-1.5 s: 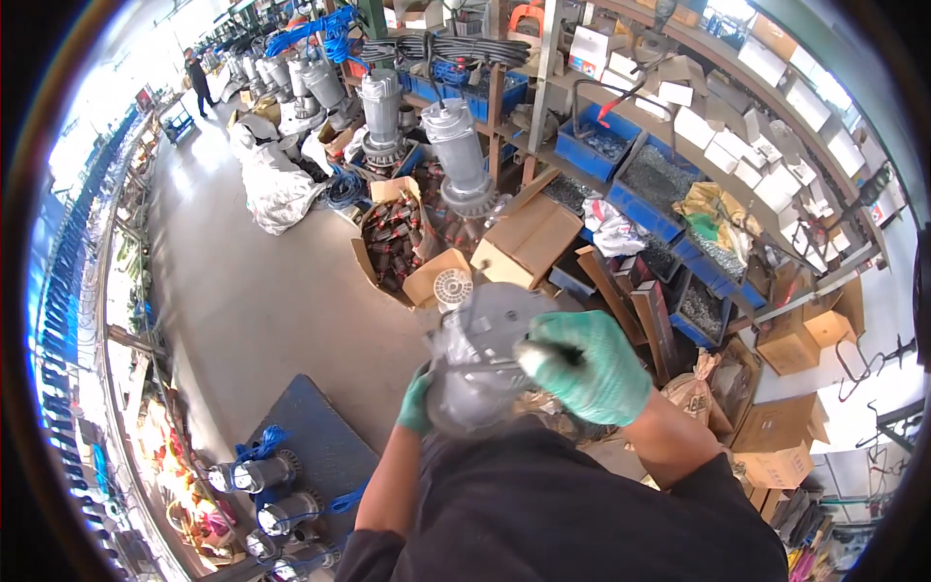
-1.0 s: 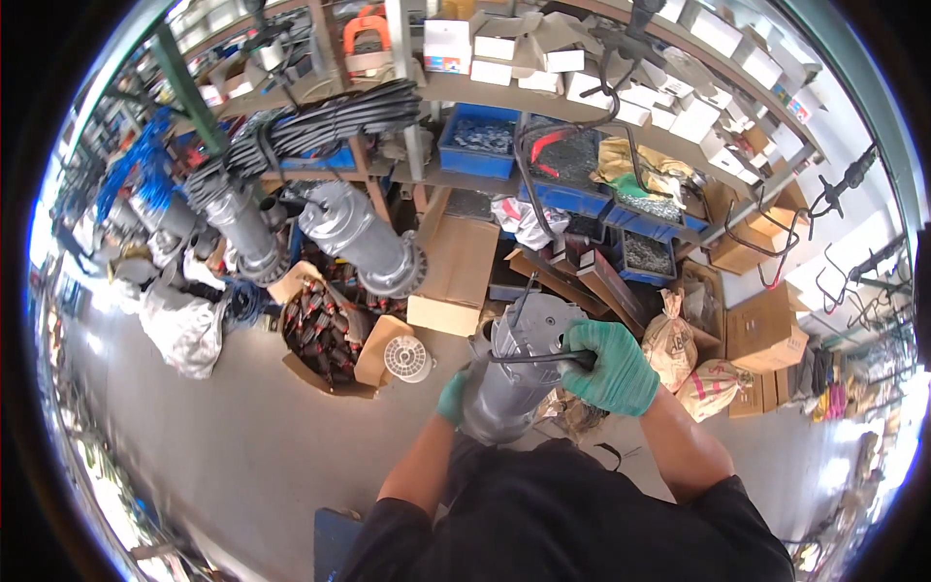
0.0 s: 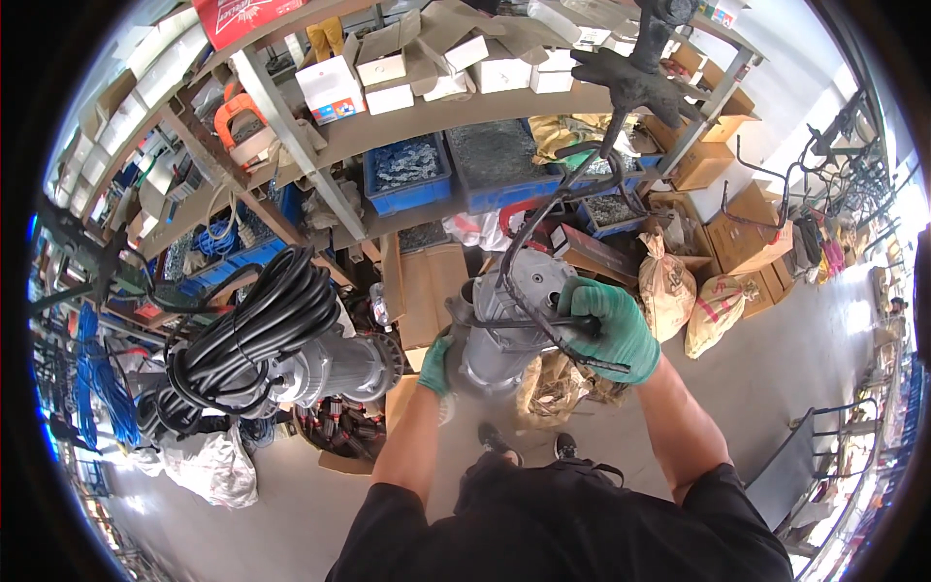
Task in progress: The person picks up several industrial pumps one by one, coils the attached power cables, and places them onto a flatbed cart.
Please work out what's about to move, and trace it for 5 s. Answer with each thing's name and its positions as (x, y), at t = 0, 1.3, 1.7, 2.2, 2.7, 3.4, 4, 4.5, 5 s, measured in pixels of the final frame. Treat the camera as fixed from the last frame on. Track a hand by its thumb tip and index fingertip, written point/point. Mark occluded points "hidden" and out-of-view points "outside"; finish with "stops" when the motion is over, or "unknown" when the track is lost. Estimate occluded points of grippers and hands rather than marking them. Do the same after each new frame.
grey submersible pump: (506, 323) (573, 332) (559, 319) (541, 324) (539, 312) (511, 318) (562, 312) (548, 359) (548, 359)
coiled black power cable: hidden hidden hidden hidden (493, 397) (471, 471) (615, 554) (654, 570) (660, 561)
left hand: (453, 337)/(464, 323) (529, 371)/(533, 356) (466, 321)/(466, 312) (468, 349)/(466, 330) (476, 372)/(476, 374) (438, 468)/(452, 487) (589, 553)/(590, 565) (650, 567)/(647, 570) (642, 550)/(630, 538)
right hand: (564, 335)/(569, 325) (640, 354)/(638, 339) (621, 306)/(629, 302) (595, 287)/(579, 275) (577, 274)/(565, 261) (541, 249)/(530, 245) (584, 325)/(581, 313) (604, 442)/(606, 430) (643, 547)/(637, 541)

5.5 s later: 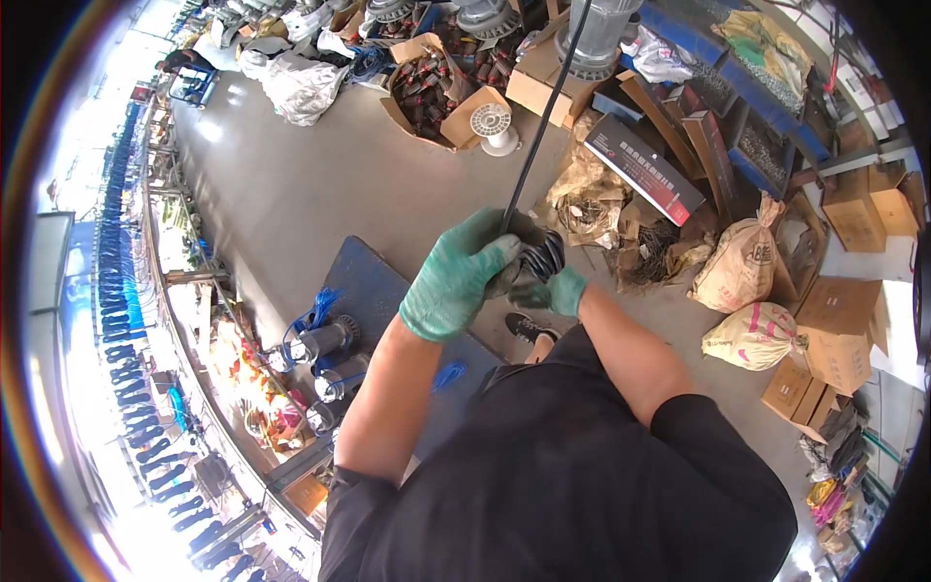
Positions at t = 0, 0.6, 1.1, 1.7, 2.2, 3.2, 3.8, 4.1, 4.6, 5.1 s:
coiled black power cable: (540, 259) (549, 267) (557, 272) (589, 280) (559, 332) (570, 300) (568, 254) (570, 213) (556, 159) (569, 134)
left hand: (524, 240)/(535, 238) (519, 291)/(501, 270) (524, 345)/(505, 294) (551, 352)/(548, 307) (528, 352)/(535, 322) (545, 307)/(544, 288) (549, 279)/(552, 264) (540, 218)/(548, 186) (524, 166)/(530, 173) (526, 138)/(548, 99)
right hand: (537, 260)/(519, 272) (533, 292)/(527, 272) (603, 214)/(595, 205) (576, 308)/(571, 284) (582, 353)/(564, 329) (603, 311)/(595, 291) (606, 266)/(588, 236) (590, 236)/(590, 225) (580, 182)/(580, 153) (585, 158)/(576, 157)

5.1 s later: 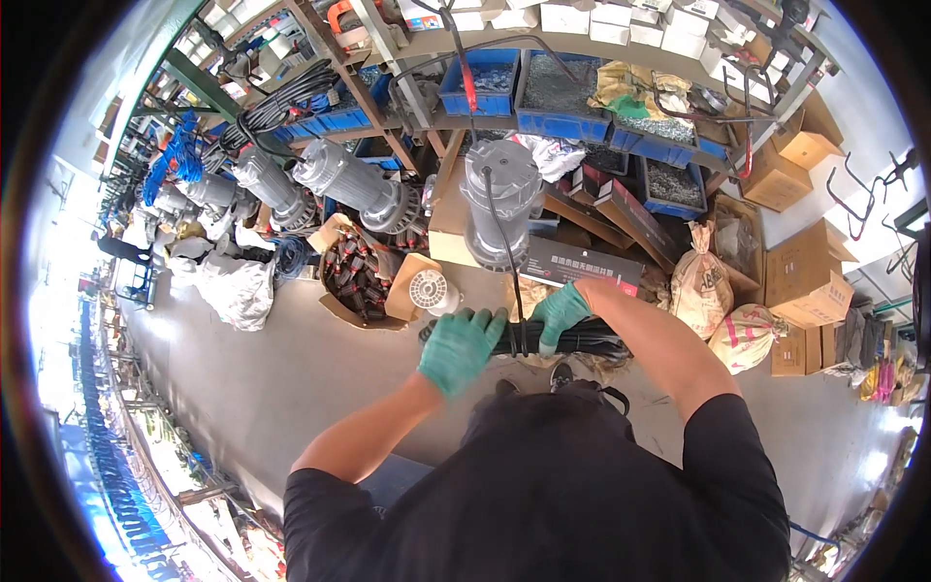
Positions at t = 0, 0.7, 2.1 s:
coiled black power cable: (524, 338) (532, 291) (442, 92)
left hand: (489, 358)/(494, 314) (461, 208)/(419, 179) (426, 191)/(420, 176)
right hand: (547, 357)/(536, 348) (559, 287)/(549, 274) (456, 90)/(457, 68)

